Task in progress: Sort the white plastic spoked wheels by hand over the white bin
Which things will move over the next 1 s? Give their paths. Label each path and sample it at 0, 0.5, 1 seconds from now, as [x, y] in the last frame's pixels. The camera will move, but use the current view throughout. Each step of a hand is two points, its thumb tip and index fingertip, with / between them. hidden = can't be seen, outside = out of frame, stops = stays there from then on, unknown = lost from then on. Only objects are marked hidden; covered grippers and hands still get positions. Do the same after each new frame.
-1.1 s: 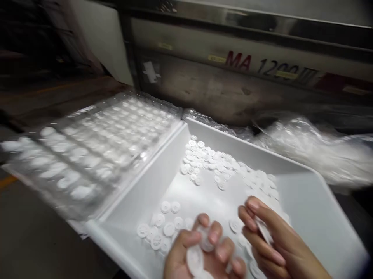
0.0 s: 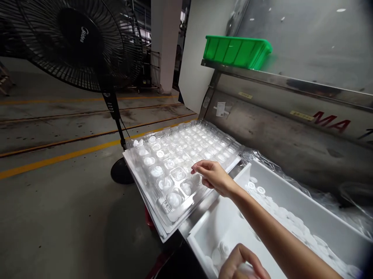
right hand: [190, 168]/[191, 170] [187, 169]/[189, 167] [210, 185]/[208, 176]

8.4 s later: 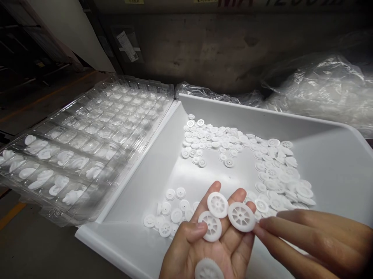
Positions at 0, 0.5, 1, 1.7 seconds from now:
handful of white spoked wheels: [212, 232] [210, 232] [209, 231] [203, 235]
white plastic spoked wheel: [241, 217] [258, 213] [273, 209] hidden

